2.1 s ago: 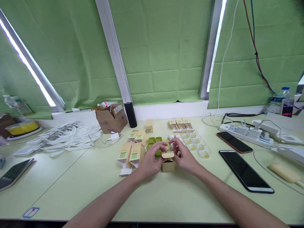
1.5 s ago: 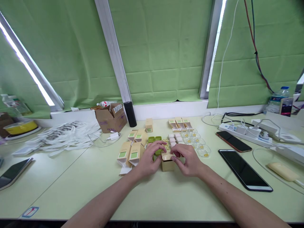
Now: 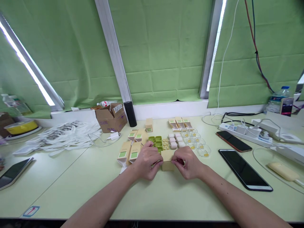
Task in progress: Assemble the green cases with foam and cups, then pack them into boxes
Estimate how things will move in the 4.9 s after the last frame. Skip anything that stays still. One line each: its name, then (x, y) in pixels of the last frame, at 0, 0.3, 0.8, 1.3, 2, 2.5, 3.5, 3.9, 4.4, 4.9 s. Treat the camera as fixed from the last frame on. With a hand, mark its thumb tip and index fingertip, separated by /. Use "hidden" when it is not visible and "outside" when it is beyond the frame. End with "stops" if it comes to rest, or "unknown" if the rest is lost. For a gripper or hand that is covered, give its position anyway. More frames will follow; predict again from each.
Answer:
small tan cardboard box: (168, 161) (168, 161) (168, 160) (169, 159) (170, 159) (165, 126) (157, 125) (156, 124) (155, 123) (155, 122)
left hand: (161, 163)/(160, 166) (156, 154)/(162, 153) (155, 155)/(160, 156) (156, 156)/(160, 158) (169, 165)/(174, 149) (164, 134)/(168, 121) (163, 137)/(164, 131) (162, 136)/(163, 125) (164, 132)/(161, 128) unknown
right hand: (175, 162)/(177, 166) (175, 162)/(170, 152) (179, 157)/(173, 148) (181, 150)/(174, 144) (183, 146)/(178, 140) (183, 145)/(178, 139) (181, 147)/(176, 141) stops

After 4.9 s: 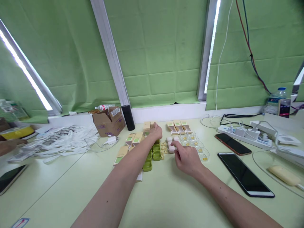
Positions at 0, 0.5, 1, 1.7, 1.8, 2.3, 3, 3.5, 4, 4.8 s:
green plastic case: (147, 166) (147, 166) (147, 166) (148, 167) (151, 166) (165, 150) (163, 152) (161, 154) (163, 153) (158, 149)
right hand: (179, 154)/(173, 147) (178, 154)/(172, 148) (174, 157)/(172, 158) (173, 158)/(171, 160) (172, 158)/(170, 159) (168, 157)/(164, 145) (167, 157)/(167, 147) (166, 160)/(163, 149) (165, 157)/(163, 150) (169, 159)/(166, 161)

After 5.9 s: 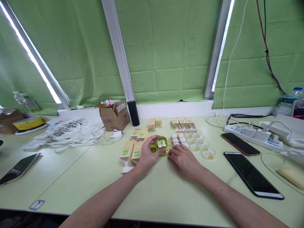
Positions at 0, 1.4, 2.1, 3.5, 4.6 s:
green plastic case: (162, 142) (165, 145) (168, 149) (169, 153) (169, 150)
left hand: (164, 148)/(160, 137) (165, 152)/(165, 140) (168, 156)/(169, 145) (171, 159)/(174, 147) (171, 155)/(171, 144)
right hand: (173, 160)/(169, 160) (176, 144)/(176, 143) (176, 149)/(172, 149) (176, 152)/(172, 156) (175, 155)/(170, 142)

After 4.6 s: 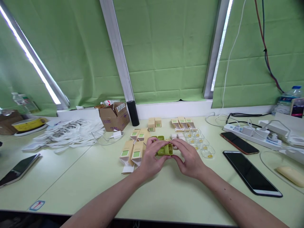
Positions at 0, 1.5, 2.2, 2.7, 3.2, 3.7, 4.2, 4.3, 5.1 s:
green plastic case: (169, 149) (169, 148) (169, 148) (170, 148) (170, 147) (173, 144) (171, 147) stops
left hand: (171, 155)/(170, 144) (165, 148)/(165, 151) (165, 147)/(164, 150) (164, 147)/(163, 150) (163, 146)/(162, 149) (159, 144)/(159, 141) (168, 154)/(168, 141) stops
right hand: (174, 154)/(170, 142) (173, 153)/(170, 144) (174, 153)/(171, 144) (173, 152)/(171, 144) (174, 151)/(172, 143) (176, 149)/(173, 140) (175, 152)/(170, 141) (175, 153)/(170, 142) (175, 153)/(167, 148)

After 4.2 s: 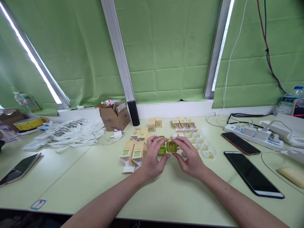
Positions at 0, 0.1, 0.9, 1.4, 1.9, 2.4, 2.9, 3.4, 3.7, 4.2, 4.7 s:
green plastic case: (171, 147) (172, 148) (170, 148) (170, 148) (170, 148) (170, 146) (168, 150) (171, 146) (170, 147) (166, 145) (160, 139)
small yellow plastic clip: hidden hidden hidden hidden hidden hidden (167, 153) (169, 142) (167, 144) (163, 145) hidden
left hand: (168, 154)/(169, 141) (168, 154)/(169, 141) (167, 153)/(169, 142) (167, 152)/(168, 141) (167, 152)/(169, 142) (167, 151)/(166, 140) (165, 145)/(163, 154) (165, 147)/(165, 148) (166, 152)/(167, 138) (169, 151)/(165, 139) (163, 143)/(161, 135)
right hand: (176, 152)/(171, 141) (175, 153)/(171, 142) (176, 154)/(168, 148) (176, 153)/(168, 150) (176, 153)/(168, 148) (175, 153)/(172, 142) (175, 153)/(168, 143) (173, 150)/(170, 140) (174, 149)/(170, 140) (179, 142)/(174, 139) (186, 155)/(184, 148)

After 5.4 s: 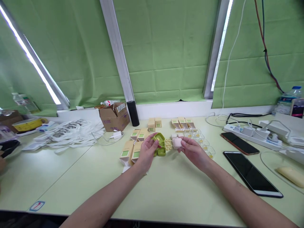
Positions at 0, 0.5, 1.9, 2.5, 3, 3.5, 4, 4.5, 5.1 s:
green plastic case: (159, 139) (162, 141) (166, 146) stops
white foam cube: (177, 142) (177, 146) (172, 147) (172, 147) (172, 147) (172, 147) (171, 148) stops
left hand: (159, 140)/(158, 134) (160, 141)/(162, 136) (170, 148)/(165, 141) (171, 151)/(166, 142) (171, 153)/(168, 139) (169, 153)/(168, 138) (169, 154)/(167, 139) (172, 148)/(172, 147) (173, 150)/(173, 144)
right hand: (180, 141)/(176, 142) (176, 149)/(176, 143) (172, 147)/(170, 143) (172, 147)/(168, 142) (172, 146)/(170, 142) (171, 147)/(170, 144) (170, 149)/(171, 147) (171, 153)/(168, 145) (173, 152)/(168, 144)

